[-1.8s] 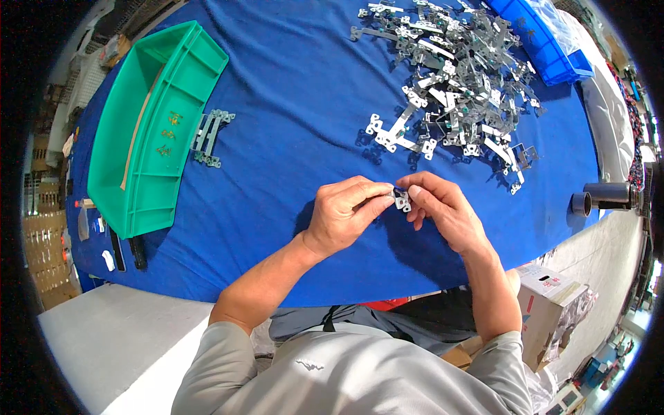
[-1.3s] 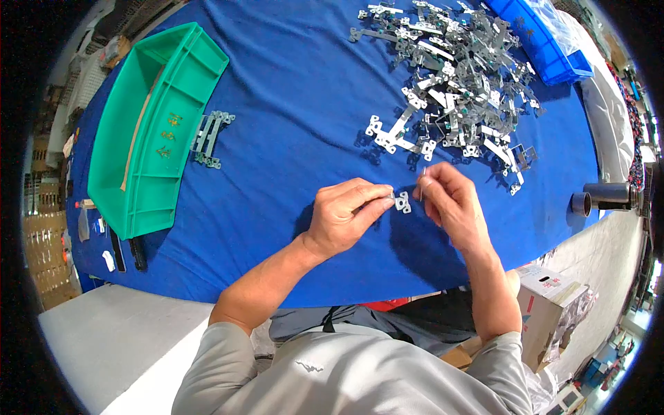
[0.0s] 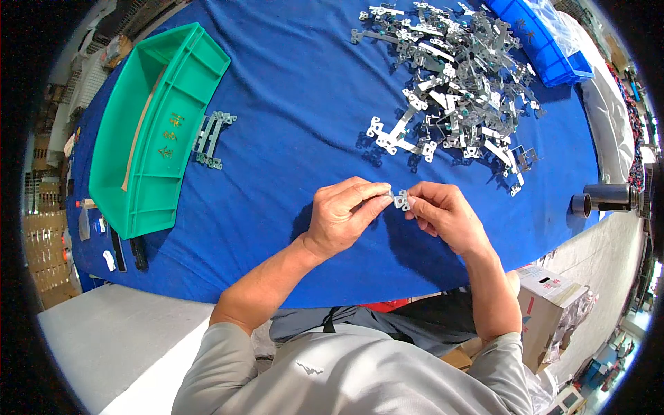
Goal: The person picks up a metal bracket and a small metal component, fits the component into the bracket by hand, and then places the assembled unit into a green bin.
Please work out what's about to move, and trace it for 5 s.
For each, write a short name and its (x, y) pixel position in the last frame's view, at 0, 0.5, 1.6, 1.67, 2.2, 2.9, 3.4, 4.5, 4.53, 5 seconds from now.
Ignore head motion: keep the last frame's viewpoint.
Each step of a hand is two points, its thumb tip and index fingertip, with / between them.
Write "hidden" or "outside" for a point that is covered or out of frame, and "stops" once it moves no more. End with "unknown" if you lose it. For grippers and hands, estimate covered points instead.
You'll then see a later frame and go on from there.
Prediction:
silver metal bracket: (399, 199) (399, 198) (404, 206) (404, 208) (400, 197) (405, 205) (395, 190) (393, 187) (393, 187) (397, 194)
thin metal pin: (407, 198) (408, 197) (404, 193) (404, 193) (412, 189) (422, 183) hidden (407, 207) stops
left hand: (385, 200)/(385, 188) (384, 197)/(384, 186) (390, 204)/(391, 193) (391, 205)/(392, 194) (386, 198)/(385, 186) (395, 208)/(396, 196) (382, 188)/(381, 178) (377, 185)/(378, 174) (378, 186)/(379, 175) (384, 194)/(386, 183)
right hand: (408, 200)/(402, 207) (412, 198)/(404, 201) (411, 193)/(404, 196) (410, 193)/(404, 196) (408, 201)/(403, 207) (424, 179)/(415, 179) (405, 203)/(402, 207) (406, 200)/(403, 207) (406, 200)/(403, 206) (404, 199)/(405, 197)

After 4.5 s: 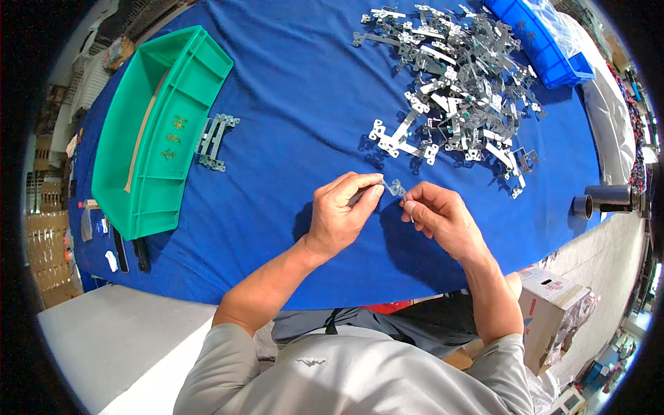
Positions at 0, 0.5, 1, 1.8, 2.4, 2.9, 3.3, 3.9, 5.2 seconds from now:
thin metal pin: (408, 209) (407, 208) (407, 207) (421, 195) (407, 206) (407, 206) hidden hidden hidden
left hand: (378, 188)/(379, 177) (385, 196)/(386, 186) (379, 190)/(380, 179) (383, 196)/(384, 185) (379, 189)/(379, 180) (379, 189)/(380, 180) (381, 190)/(381, 182) (384, 195)/(385, 186) (386, 198)/(387, 189)
right hand: (406, 202)/(404, 208) (405, 201)/(405, 199) (405, 203)/(404, 211) (423, 185)/(418, 188) (405, 202)/(403, 207) (405, 202)/(405, 206) (406, 202)/(406, 206) (406, 197)/(407, 193) (408, 195)/(408, 193)

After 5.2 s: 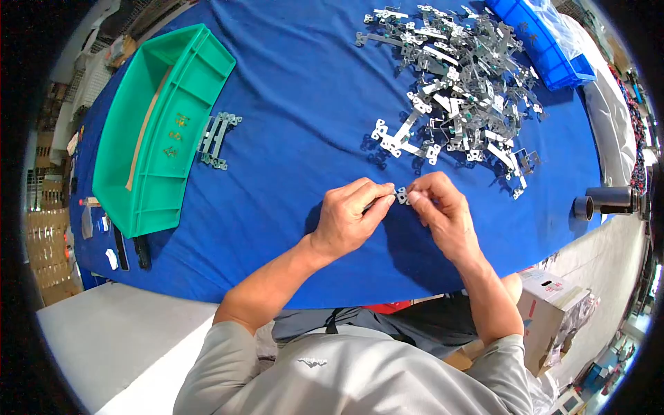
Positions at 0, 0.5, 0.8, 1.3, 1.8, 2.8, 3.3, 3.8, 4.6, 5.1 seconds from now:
silver metal bracket: (400, 195) (399, 191) (399, 193) (395, 187) (400, 194) (374, 203) (379, 197) (395, 199) (397, 196) (402, 202)
thin metal pin: hidden hidden hidden hidden hidden hidden (403, 197) (409, 200) (417, 205) (419, 200)
left hand: (389, 198)/(389, 189) (383, 191)/(385, 182) (387, 195)/(387, 187) (380, 187)/(381, 178) (388, 197)/(389, 189) (373, 184)/(385, 168) (375, 191)/(378, 183) (380, 195)/(390, 179) (383, 196)/(383, 185) (385, 200)/(387, 190)
right hand: (411, 195)/(410, 193) (408, 202)/(407, 202) (406, 201)/(406, 194) (407, 203)/(404, 208) (406, 204)/(407, 200) (394, 217)/(391, 219) (407, 203)/(408, 200) (409, 203)/(410, 201) (417, 192)/(410, 196) (409, 201)/(407, 206)

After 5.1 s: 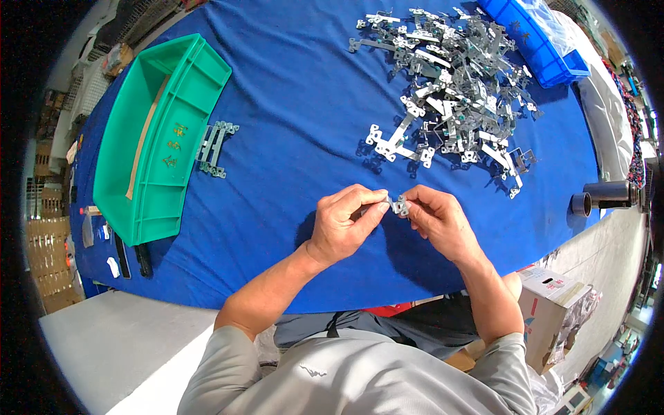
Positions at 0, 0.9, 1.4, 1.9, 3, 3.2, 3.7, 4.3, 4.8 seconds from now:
thin metal pin: (415, 203) (418, 193) (410, 194) (402, 195) (402, 197) (405, 195) (412, 191) (421, 187) hidden
left hand: (381, 204)/(383, 194) (382, 205)/(385, 195) (381, 205)/(382, 195) (384, 204)/(386, 195) (385, 206)/(387, 197) (388, 211)/(390, 202) (382, 203)/(382, 192) (390, 213)/(391, 205) (381, 202)/(383, 190)
right hand: (405, 204)/(403, 209) (418, 190)/(411, 195) (404, 205)/(403, 212) (409, 195)/(400, 201) (408, 198)/(401, 202) (407, 201)/(401, 202) (407, 204)/(403, 209) (420, 185)/(413, 188) (407, 205)/(403, 208)

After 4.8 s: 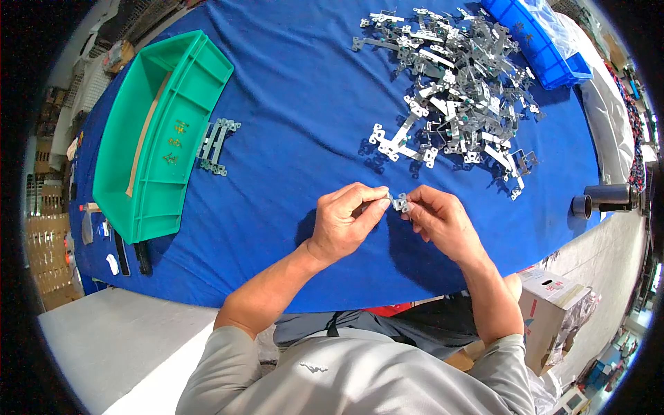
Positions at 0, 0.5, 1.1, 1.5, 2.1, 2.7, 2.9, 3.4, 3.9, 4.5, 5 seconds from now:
thin metal pin: hidden hidden (426, 184) (422, 187) (416, 192) hidden hidden hidden hidden (410, 200) hidden
left hand: (383, 202)/(385, 190) (385, 204)/(386, 195) (390, 211)/(392, 202) (383, 202)/(384, 192) (390, 212)/(392, 203) (380, 197)/(381, 188) (381, 199)/(383, 190) (384, 202)/(385, 193) (390, 210)/(391, 202) (382, 201)/(384, 192) (381, 198)/(382, 189)
right hand: (408, 205)/(404, 208) (409, 206)/(405, 208) (424, 183)/(417, 186) (408, 205)/(405, 208) (419, 187)/(414, 193) (408, 203)/(405, 208) (407, 205)/(405, 208) (409, 205)/(406, 208) (408, 204)/(401, 203) (414, 196)/(412, 202) (407, 205)/(406, 209)

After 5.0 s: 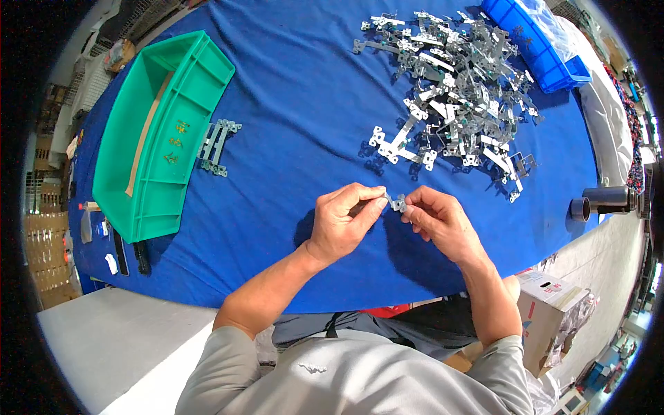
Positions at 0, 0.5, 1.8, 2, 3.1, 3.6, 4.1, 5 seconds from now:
thin metal pin: hidden hidden hidden hidden (386, 251) (407, 222) (404, 208) hidden
left hand: (381, 201)/(382, 191) (390, 209)/(392, 202) (386, 204)/(387, 196) (389, 207)/(390, 199) (375, 194)/(377, 186) (377, 196)/(379, 186) stops
right hand: (407, 207)/(405, 212) (411, 202)/(405, 205) (410, 206)/(407, 209) (412, 207)/(407, 207) (393, 259)/(404, 244) (418, 231)/(422, 226) (408, 215)/(406, 208) (405, 208)/(410, 205)

